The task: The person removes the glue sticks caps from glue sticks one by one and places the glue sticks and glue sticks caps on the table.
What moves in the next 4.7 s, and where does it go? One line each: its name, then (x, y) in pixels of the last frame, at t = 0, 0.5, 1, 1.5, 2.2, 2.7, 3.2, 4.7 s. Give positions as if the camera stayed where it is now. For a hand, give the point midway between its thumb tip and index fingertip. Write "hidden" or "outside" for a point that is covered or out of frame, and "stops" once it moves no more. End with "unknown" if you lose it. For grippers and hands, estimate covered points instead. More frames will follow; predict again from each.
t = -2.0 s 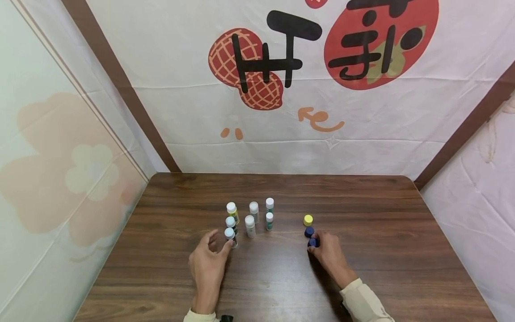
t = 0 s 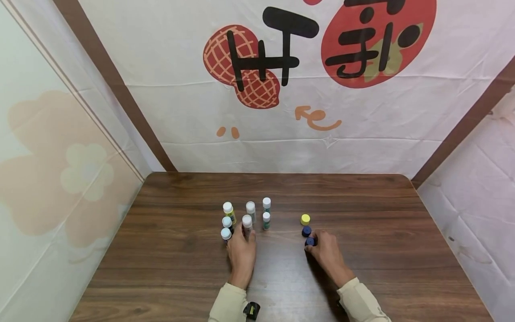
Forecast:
white glue stick: (248, 227) (247, 227) (251, 228) (256, 228) (266, 233) (273, 236) (275, 237) (258, 236)
translucent glue stick cap: (247, 219) (247, 219) (250, 221) (254, 220) (265, 224) (273, 227) (276, 228) (287, 231)
left hand: (239, 227) (239, 227) (243, 231) (248, 229) (257, 235) (261, 237) (263, 237) (249, 238)
right hand: (298, 246) (298, 246) (297, 245) (299, 234) (276, 224) (262, 226) (262, 227) (273, 230)

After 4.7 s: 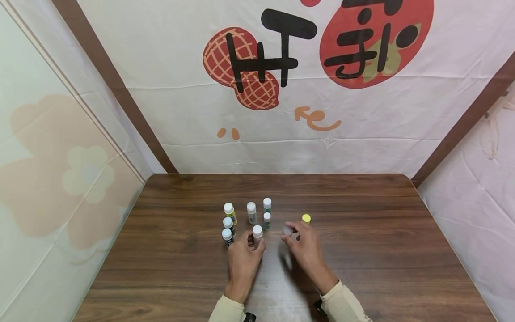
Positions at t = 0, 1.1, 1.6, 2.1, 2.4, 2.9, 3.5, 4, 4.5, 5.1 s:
translucent glue stick cap: (287, 231) (286, 242) (286, 243) (286, 243) (287, 243) (286, 243) hidden hidden hidden hidden
right hand: (273, 230) (273, 241) (276, 244) (275, 244) (275, 244) (275, 243) (268, 228) (260, 225) (256, 222) (254, 223)

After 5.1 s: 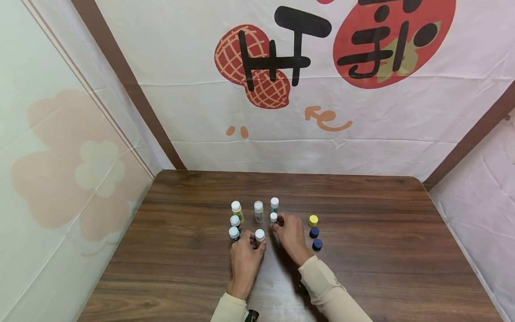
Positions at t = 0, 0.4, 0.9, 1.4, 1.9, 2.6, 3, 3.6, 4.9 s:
small green glue stick: (274, 223) (278, 226) (281, 232) (280, 242) (276, 253) (272, 265) (273, 267) (303, 257) (321, 252)
small white glue stick cap: (274, 216) (278, 220) (281, 225) (280, 236) (275, 246) (270, 257) (270, 259) (247, 250) (239, 258)
left hand: (251, 241) (251, 241) (251, 237) (247, 242) (257, 247) (260, 256) (261, 256) (239, 248) (230, 257)
right hand: (261, 222) (266, 225) (270, 230) (269, 243) (264, 254) (259, 266) (259, 267) (290, 256) (309, 250)

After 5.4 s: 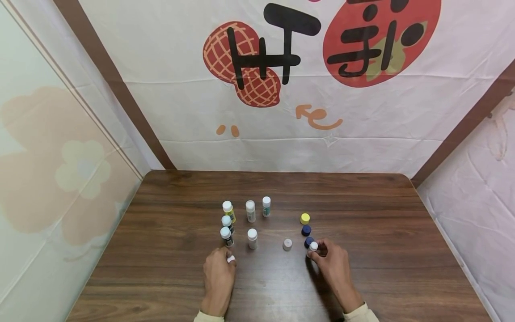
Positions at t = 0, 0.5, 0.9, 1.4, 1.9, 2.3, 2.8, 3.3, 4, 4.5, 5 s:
right hand: (301, 249) (301, 250) (301, 250) (301, 250) (300, 250) (300, 250) (303, 247) (290, 233) (261, 215) (258, 207) (254, 208)

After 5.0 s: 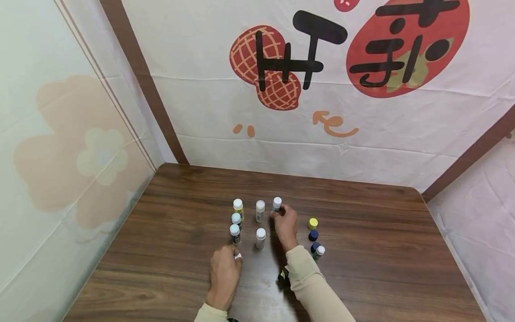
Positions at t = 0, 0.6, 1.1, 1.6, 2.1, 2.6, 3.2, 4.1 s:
large green glue stick: (276, 208) (278, 208) (280, 212) (288, 223) (293, 237) (293, 243) (289, 246) (280, 272)
large white glue stick cap: (278, 201) (279, 200) (283, 205) (291, 215) (295, 229) (293, 234) (291, 237) (279, 257)
left hand: (229, 257) (229, 257) (230, 257) (231, 257) (231, 257) (229, 254) (256, 245) (273, 254)
right hand: (264, 209) (265, 207) (266, 212) (273, 223) (279, 236) (281, 241) (275, 248) (268, 272)

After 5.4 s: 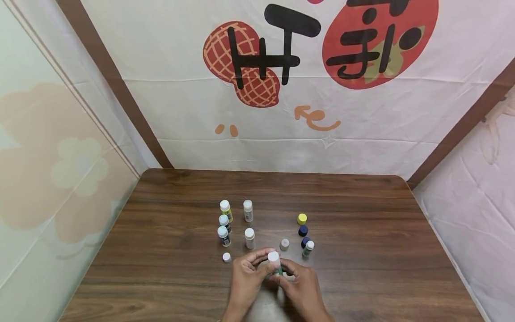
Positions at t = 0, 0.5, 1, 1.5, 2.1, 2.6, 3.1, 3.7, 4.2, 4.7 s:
large green glue stick: (277, 267) (280, 267) (294, 269) (308, 264) (312, 266) (310, 265) stops
large white glue stick cap: (274, 258) (272, 256) (257, 253) (252, 259) (254, 266) stops
left hand: (266, 256) (264, 252) (250, 250) (244, 257) (245, 266) (243, 271) (243, 271) (245, 267) (238, 232) (242, 220)
right hand: (260, 268) (265, 268) (279, 268) (292, 263) stops

